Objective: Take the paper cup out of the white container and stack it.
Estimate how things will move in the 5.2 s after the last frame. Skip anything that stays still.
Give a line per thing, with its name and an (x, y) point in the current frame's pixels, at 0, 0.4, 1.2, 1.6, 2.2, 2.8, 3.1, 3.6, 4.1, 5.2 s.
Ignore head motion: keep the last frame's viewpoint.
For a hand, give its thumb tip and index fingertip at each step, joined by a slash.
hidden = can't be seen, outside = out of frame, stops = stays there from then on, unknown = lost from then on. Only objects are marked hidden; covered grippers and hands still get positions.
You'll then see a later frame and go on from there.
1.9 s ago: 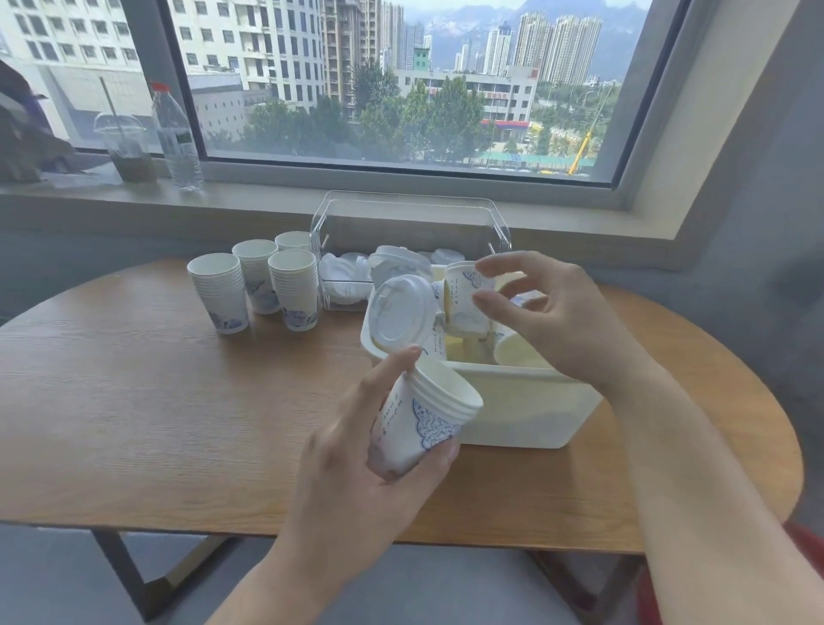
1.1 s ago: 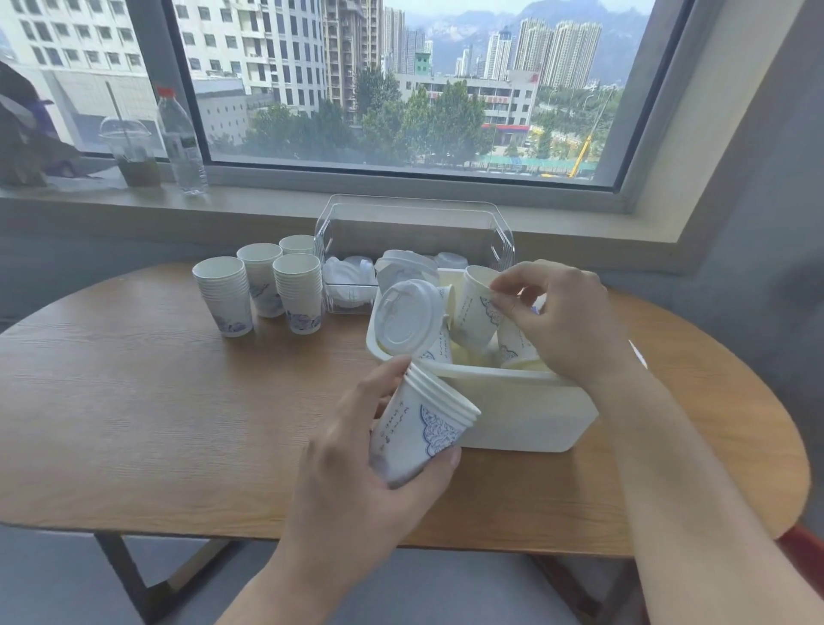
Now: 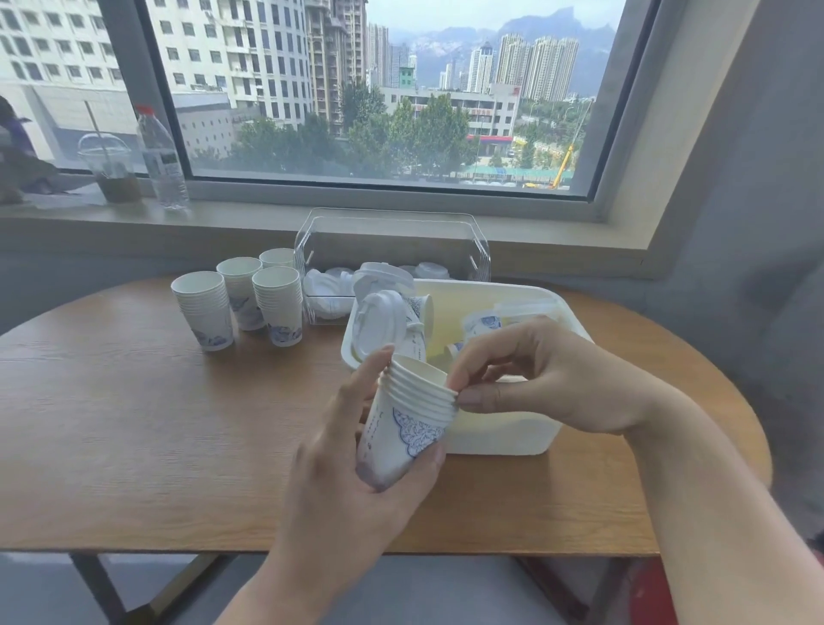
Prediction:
stack of blue-patterned paper cups: (404, 425) (362, 416) (358, 412) (324, 391) (323, 387) (366, 410) (363, 408) (367, 409) (401, 408) (367, 408)
blue-patterned paper cup: hidden hidden (389, 306) (389, 306) (406, 303) (403, 329) (388, 343) hidden hidden hidden
blue-patterned paper cup: hidden hidden hidden hidden (437, 353) (439, 354) (440, 355) (442, 356) (483, 289) hidden
left hand: (436, 455)/(388, 352) (394, 449)/(349, 352) (390, 445)/(345, 349) (358, 418)/(301, 328) (355, 416)/(301, 325) (392, 437)/(348, 342) (391, 435)/(343, 337) (391, 442)/(352, 346) (427, 436)/(385, 344) (393, 438)/(344, 339)
right hand: (465, 399)/(454, 394) (416, 327)/(390, 315) (420, 346)/(393, 353) (419, 343)/(403, 336) (430, 327)/(437, 284) (429, 339)/(418, 294) (422, 354)/(411, 302) (451, 346)/(444, 351) (490, 297)/(503, 267) (431, 328)/(434, 306)

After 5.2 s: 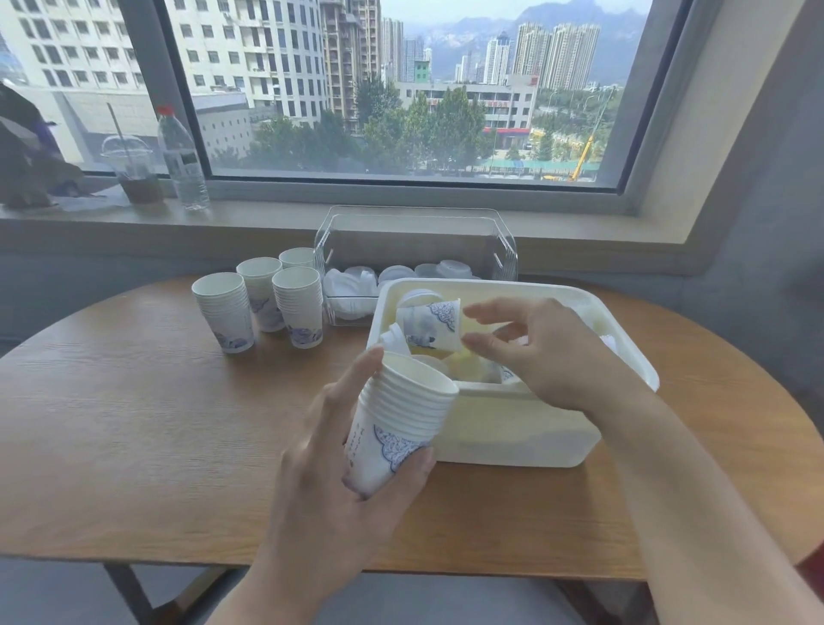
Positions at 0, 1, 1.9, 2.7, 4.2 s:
stack of blue-patterned paper cups: (397, 423) (401, 424) (316, 392) (225, 353) (258, 332)
blue-patterned paper cup: (430, 325) (444, 302) (325, 349) hidden hidden
left hand: (424, 455)/(372, 348) (427, 456)/(379, 354) (347, 417)/(285, 321) (253, 378)/(202, 331) (387, 338)/(392, 310)
right hand: (461, 334)/(463, 309) (496, 285)/(491, 266) (377, 351)/(361, 350) (248, 377)/(253, 327) (499, 324)/(489, 293)

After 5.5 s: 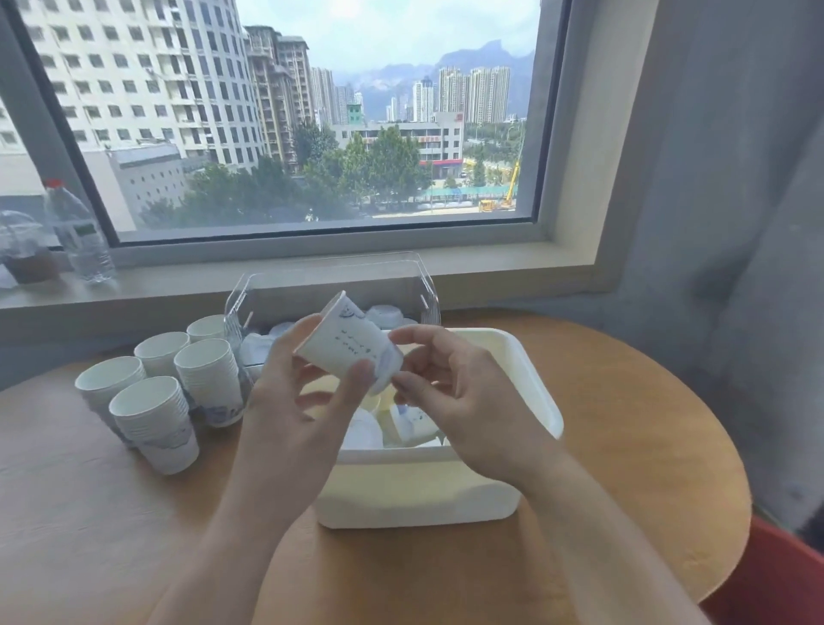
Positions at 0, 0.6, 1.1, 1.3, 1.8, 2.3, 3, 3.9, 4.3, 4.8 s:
second stack of blue-patterned paper cups: (350, 343) (332, 385) (327, 417) (320, 427) (322, 416) (337, 417) (349, 416) (343, 422) (323, 417) (334, 420)
blue-patterned paper cup: (415, 419) (415, 419) (406, 422) (399, 436) (399, 386) (373, 373) hidden hidden hidden hidden
blue-patterned paper cup: hidden hidden hidden hidden (449, 416) (449, 416) (453, 408) (422, 401) (407, 422) (383, 383)
left hand: (366, 366)/(332, 316) (358, 408)/(323, 342) (351, 445)/(319, 366) (347, 455)/(316, 381) (345, 444)/(317, 362) (375, 454)/(354, 365) (374, 460)/(359, 369) (370, 465)/(361, 371) (344, 454)/(349, 361) (364, 462)/(360, 365)
right hand: (401, 375)/(391, 344) (442, 390)/(427, 365) (436, 407)/(418, 400) (431, 420)/(414, 420) (433, 372)/(423, 362) (420, 383)/(417, 370) (451, 398)/(435, 382) (446, 376)/(434, 369) (446, 379)/(430, 361) (420, 380)/(415, 368)

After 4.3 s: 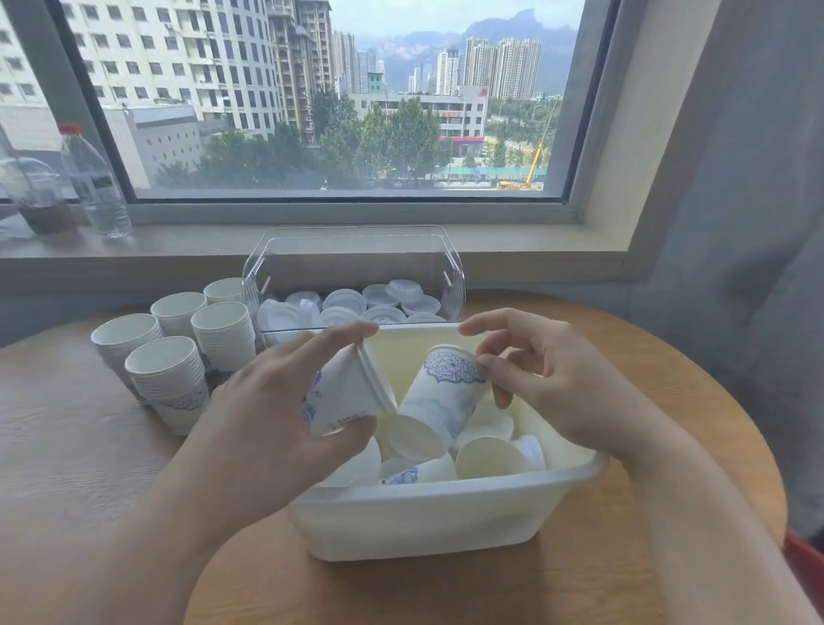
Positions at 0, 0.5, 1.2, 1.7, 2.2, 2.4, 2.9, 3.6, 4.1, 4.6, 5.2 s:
second stack of blue-patterned paper cups: (348, 389) (359, 393) (364, 407) (364, 408) (366, 400) (366, 400) (363, 397) (366, 391) (362, 384) (345, 368) (288, 335)
blue-patterned paper cup: (436, 401) (415, 357) (399, 394) hidden hidden hidden hidden hidden hidden hidden hidden
blue-patterned paper cup: (492, 460) (492, 460) (492, 460) (493, 468) (479, 352) (447, 355) (408, 377) hidden hidden hidden hidden
blue-patterned paper cup: (420, 473) (420, 473) (420, 473) (420, 473) (420, 473) (420, 473) (420, 473) (418, 478) (450, 363) (386, 327) hidden
left hand: (370, 429)/(380, 332) (393, 440)/(391, 337) (387, 446)/(396, 347) (391, 453)/(391, 356) (394, 452)/(392, 342) (393, 450)/(393, 341) (391, 446)/(392, 336) (389, 440)/(389, 338) (386, 434)/(375, 324) (374, 408)/(352, 294) (303, 371)/(274, 284)
right hand: (480, 358)/(464, 338) (454, 357)/(450, 344) (458, 409)/(452, 408) (481, 440)/(460, 431) (510, 325)/(509, 319) (483, 329)/(481, 321) (443, 364)/(427, 360) (442, 452)/(428, 454) (487, 347)/(485, 333) (442, 342)/(441, 328) (390, 364)/(376, 356)

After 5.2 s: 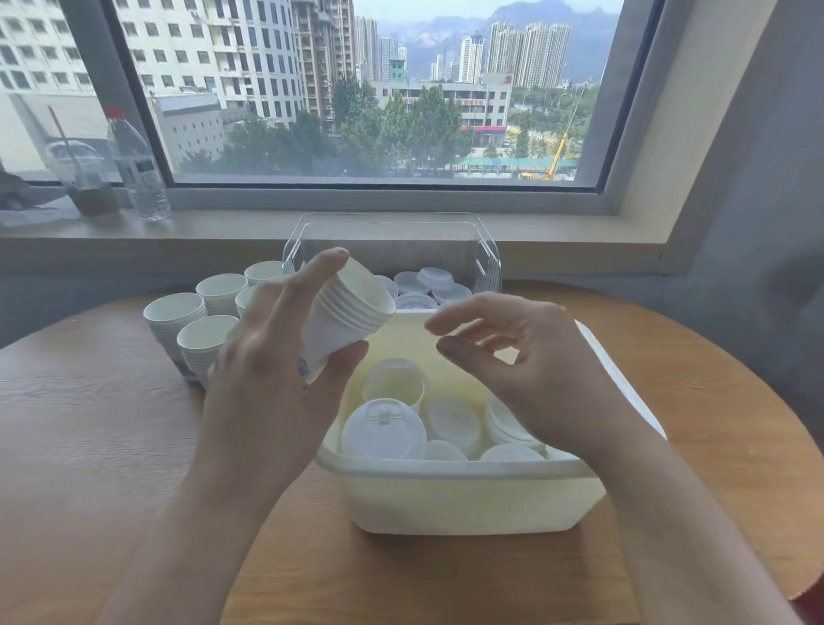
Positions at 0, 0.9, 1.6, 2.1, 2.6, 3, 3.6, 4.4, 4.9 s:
second stack of blue-patterned paper cups: (344, 313) (327, 329) (327, 322) (298, 308) (290, 307) (315, 315) (354, 314) (360, 315) (333, 323)
blue-patterned paper cup: (394, 387) (433, 371) (382, 266) (320, 277) hidden hidden hidden hidden hidden
blue-patterned paper cup: hidden (365, 435) (365, 435) (365, 435) (363, 431) (421, 286) (383, 264) hidden hidden
left hand: (355, 350)/(334, 262) (344, 367)/(318, 270) (357, 356)/(319, 250) (315, 351)/(279, 245) (314, 352)/(271, 247) (334, 355)/(316, 261) (371, 356)/(339, 239) (369, 359)/(354, 275) (340, 368)/(328, 275)
right hand: (444, 344)/(432, 336) (476, 356)/(467, 364) (460, 256)/(442, 270) (413, 296)/(398, 294) (399, 418)/(402, 429) (477, 288)/(472, 292) (446, 307)/(431, 295) (492, 369)/(475, 347) (480, 496)/(460, 446)

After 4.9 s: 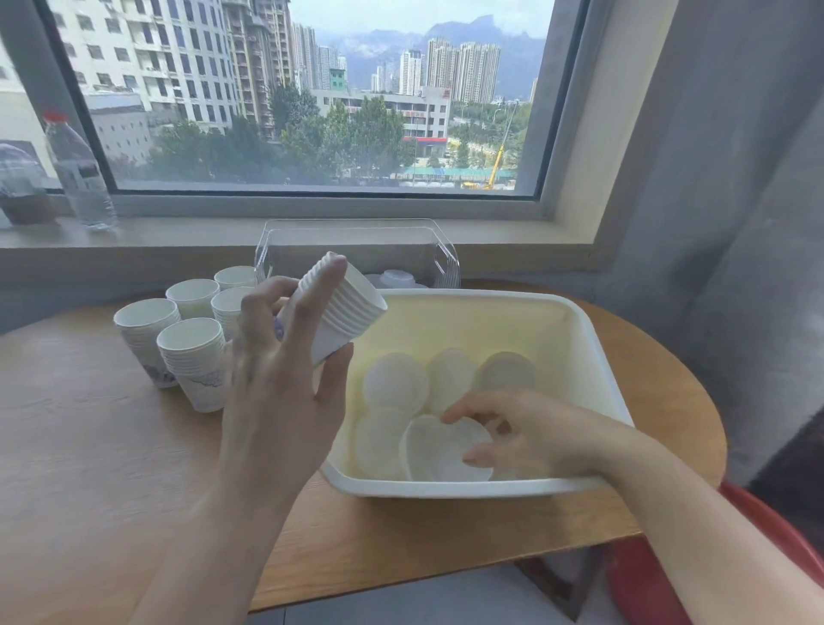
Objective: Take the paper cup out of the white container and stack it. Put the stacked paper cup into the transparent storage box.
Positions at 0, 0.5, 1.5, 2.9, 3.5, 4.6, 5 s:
second stack of blue-patterned paper cups: (333, 309) (317, 311) (127, 356) (118, 384) (118, 384) hidden hidden
white plastic tub: (471, 399) (471, 399) (471, 399) (471, 399) (546, 377) (526, 261) (529, 257)
left hand: (335, 352)/(329, 268) (330, 344)/(297, 264) (165, 367)/(94, 326) (307, 363)/(280, 308) (442, 361)/(446, 343) (438, 313)/(449, 293) (449, 312)/(462, 293)
right hand: (460, 455)/(439, 417) (450, 366)/(440, 357) (147, 362)/(167, 301) (301, 398)/(298, 352) (518, 417)/(514, 408) (517, 269)/(511, 269) (525, 264)/(516, 265)

